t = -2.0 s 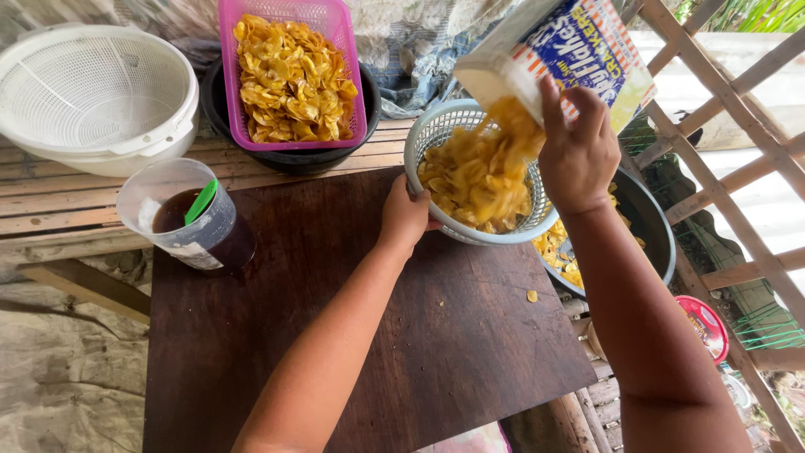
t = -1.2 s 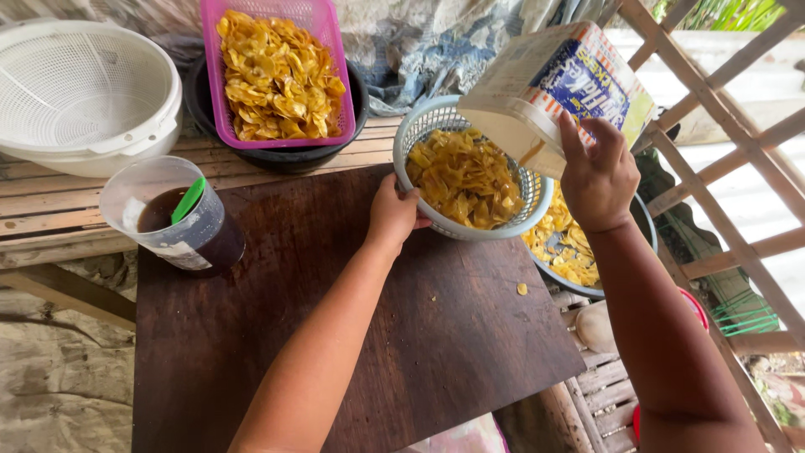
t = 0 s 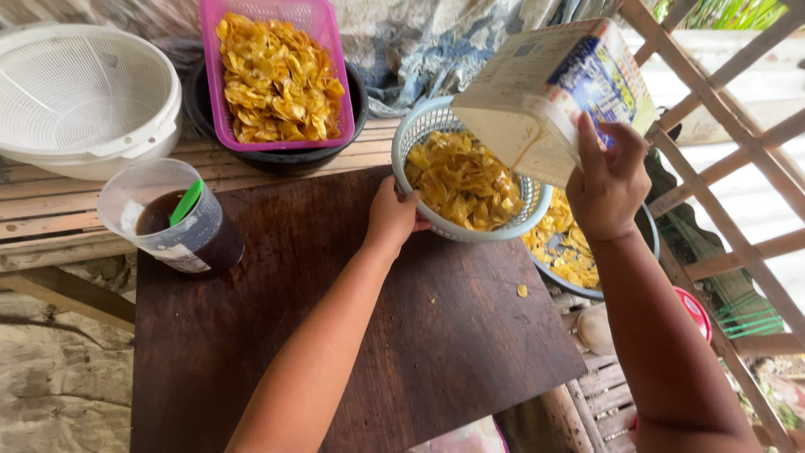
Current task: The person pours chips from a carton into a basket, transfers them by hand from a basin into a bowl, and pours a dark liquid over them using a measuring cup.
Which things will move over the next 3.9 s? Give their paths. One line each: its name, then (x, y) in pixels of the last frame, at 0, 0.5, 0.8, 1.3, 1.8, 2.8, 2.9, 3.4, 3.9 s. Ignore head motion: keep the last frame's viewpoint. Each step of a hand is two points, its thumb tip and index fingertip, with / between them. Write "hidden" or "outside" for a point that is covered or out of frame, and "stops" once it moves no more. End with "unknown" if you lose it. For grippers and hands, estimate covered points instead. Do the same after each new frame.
white square plastic cracker tub: (551, 101) (558, 104) (559, 111) (504, 109) (319, 258) (303, 278) (306, 277) (314, 268) (314, 264)
left hand: (416, 193)/(408, 178) (418, 192)/(410, 180) (414, 196)/(408, 183) (367, 158)/(340, 123) (259, 282)/(238, 253) (244, 298)/(224, 274) (248, 294)/(229, 272) (255, 285)/(236, 263) (256, 280)/(238, 258)
right hand: (598, 153)/(581, 116) (600, 165)/(585, 124) (604, 168)/(592, 123) (556, 161)/(590, 98) (574, 143)/(567, 137) (539, 200)/(578, 190) (530, 215)/(563, 193) (542, 240)/(562, 206) (539, 236)/(560, 209)

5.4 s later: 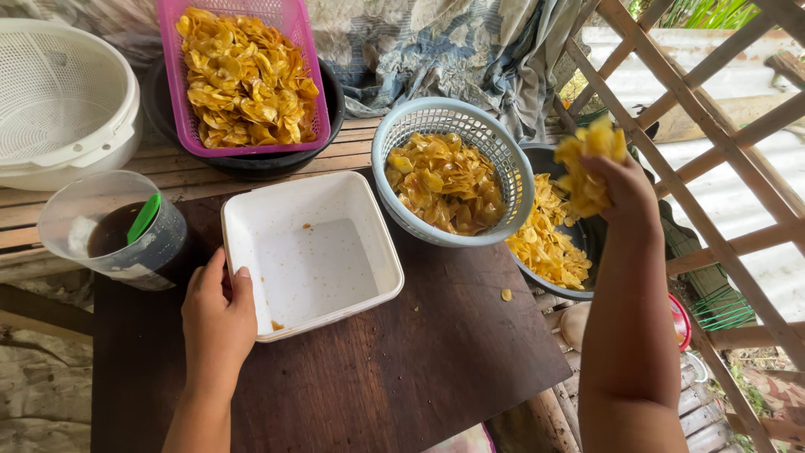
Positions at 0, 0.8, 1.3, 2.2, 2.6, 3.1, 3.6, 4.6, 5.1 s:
handful of yellow banana chips: (589, 166) (307, 275) (307, 275) (307, 275) (307, 275) (307, 275) hidden hidden hidden
handful of yellow banana chips: hidden hidden hidden (543, 234) (562, 221) (598, 148) (306, 249) hidden hidden
handful of yellow banana chips: hidden hidden hidden hidden hidden hidden hidden (531, 238) (588, 200)
right hand: (587, 157)/(587, 139) (414, 182)/(408, 158) (507, 247)/(536, 218) (529, 237)/(548, 217) (556, 216)/(567, 205) (603, 130)/(610, 110) (313, 251)/(301, 213) (517, 246)/(533, 232) (572, 197)/(591, 183)

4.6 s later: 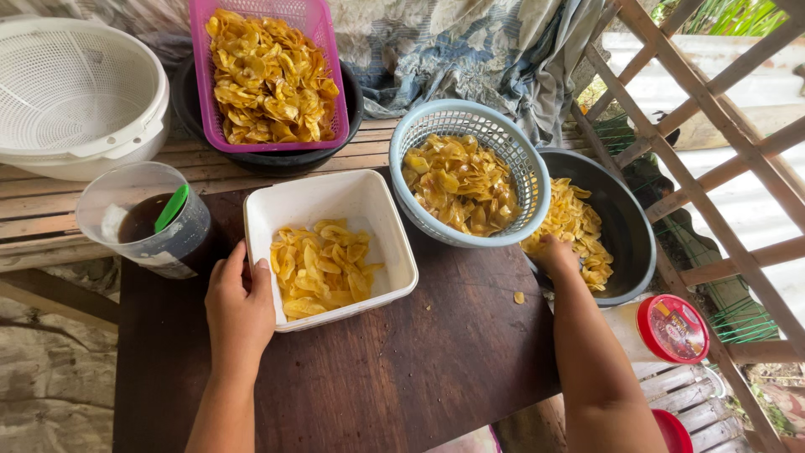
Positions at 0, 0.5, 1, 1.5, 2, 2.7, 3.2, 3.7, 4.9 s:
white square plastic cracker tub: (330, 248) (327, 247) (325, 249) (268, 241) stops
green measuring scoop: (171, 209) (171, 209) (171, 209) (171, 209) (154, 207) (153, 202) (150, 207) (158, 205) (308, 216)
clear plastic syrup cup: (147, 220) (147, 220) (147, 220) (147, 220) (124, 213) (136, 210) (136, 212) (142, 211) (142, 215)
handful of yellow banana chips: (543, 243) (603, 207) (372, 197) hidden hidden hidden hidden hidden hidden
left hand: (262, 261)/(247, 241) (262, 259)/(248, 239) (263, 254)/(247, 237) (113, 241)/(32, 239) (185, 244)/(60, 245) (201, 241)/(80, 233) (208, 240)/(85, 226) (205, 240)/(93, 225) (204, 243)/(87, 229)
right hand: (528, 251)/(545, 237) (586, 203)/(606, 189) (367, 219)/(356, 175) (302, 204)/(297, 188) (153, 185)/(162, 161) (161, 172)/(172, 143) (176, 179)/(180, 176) (187, 173)/(199, 179) (359, 227)/(353, 216)

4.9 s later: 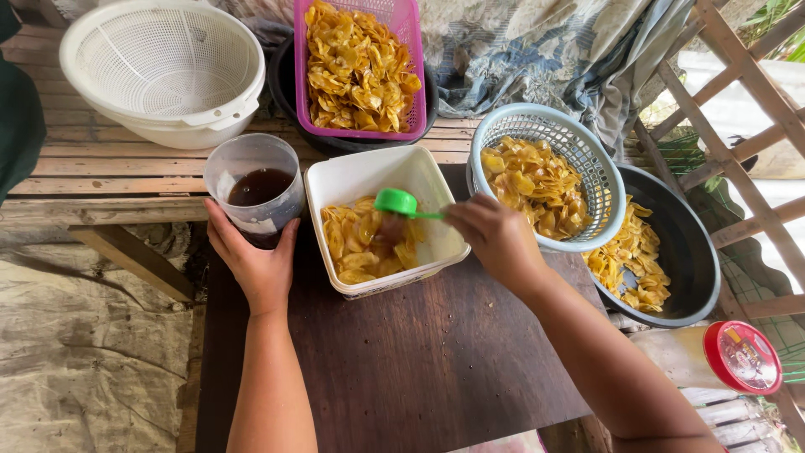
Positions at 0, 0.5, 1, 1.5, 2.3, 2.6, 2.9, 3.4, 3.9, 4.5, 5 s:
white square plastic cracker tub: (385, 220) (385, 220) (385, 220) (385, 220) (385, 220) (385, 220) (385, 220) (385, 220) (385, 220) (385, 220) (397, 201)
green measuring scoop: (405, 205) (277, 154) (257, 191) (279, 168) (387, 167) (266, 175) (260, 189) (338, 139) (385, 176) (276, 187) (276, 187)
left hand: (295, 223)/(205, 199) (295, 225)/(209, 198) (295, 222)/(210, 200) (287, 222)/(210, 201) (264, 226)/(205, 205) (242, 233)/(197, 210) (228, 236)/(192, 213) (230, 234)/(194, 214) (239, 231)/(199, 211) (256, 230)/(252, 216) (338, 242)/(330, 214)
right hand: (452, 220)/(446, 209) (324, 139)/(324, 127) (269, 164)/(275, 159) (341, 144)/(349, 155) (434, 188)/(431, 175) (286, 161)/(288, 154) (271, 161)/(277, 159) (410, 120)/(400, 127) (420, 204)/(416, 191) (378, 188)/(370, 168) (468, 224)/(486, 178)

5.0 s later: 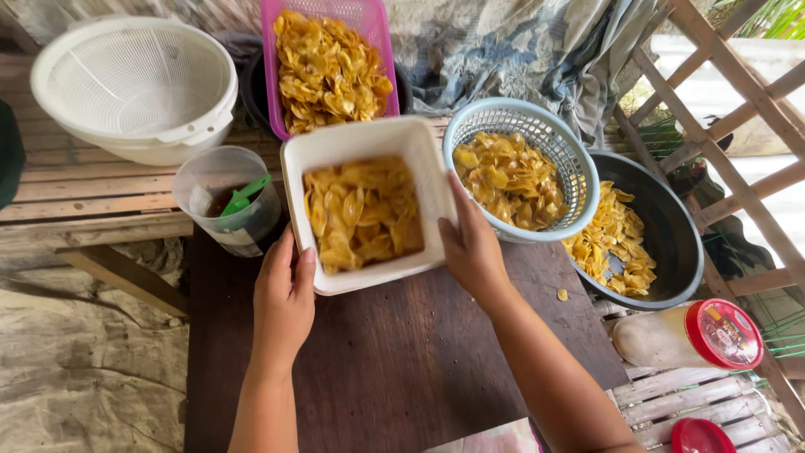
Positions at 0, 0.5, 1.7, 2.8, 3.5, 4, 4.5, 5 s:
white square plastic cracker tub: (366, 204) (383, 205) (381, 212) (387, 201) (385, 208) (383, 197) stops
left hand: (309, 248)/(301, 221) (319, 227)/(317, 208) (317, 229)/(318, 216) (321, 240)/(313, 217) (320, 249)/(310, 222) (318, 241)/(309, 212) stops
right hand: (442, 222)/(456, 176) (456, 231)/(456, 185) (454, 230)/(448, 188) (467, 242)/(468, 194) (465, 245)/(467, 198) (467, 236)/(467, 186) stops

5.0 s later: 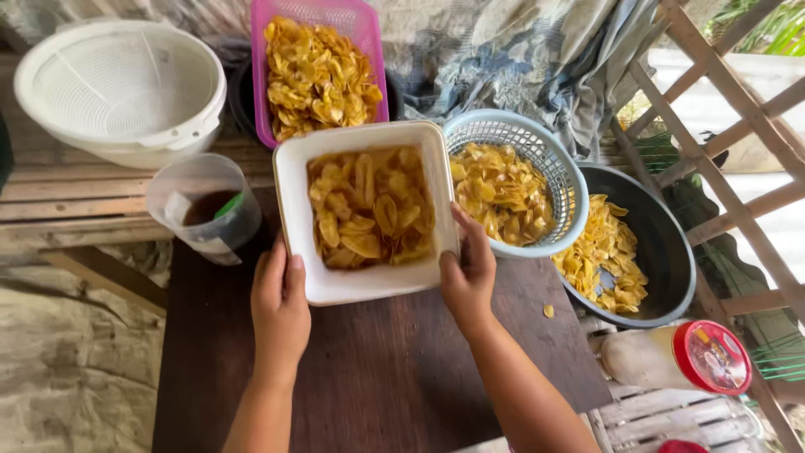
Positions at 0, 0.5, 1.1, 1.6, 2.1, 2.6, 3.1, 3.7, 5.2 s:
white square plastic cracker tub: (366, 211) (367, 227) (362, 231) (366, 221) (363, 221) (363, 217) (367, 223) (367, 230) (369, 222)
left hand: (300, 253)/(292, 226) (300, 266)/(288, 237) (297, 269)/(291, 250) (301, 256)/(298, 238) (301, 256)/(296, 235) (297, 257)/(293, 236) (300, 265)/(293, 243) (302, 267)/(290, 246) (306, 247)/(306, 234)

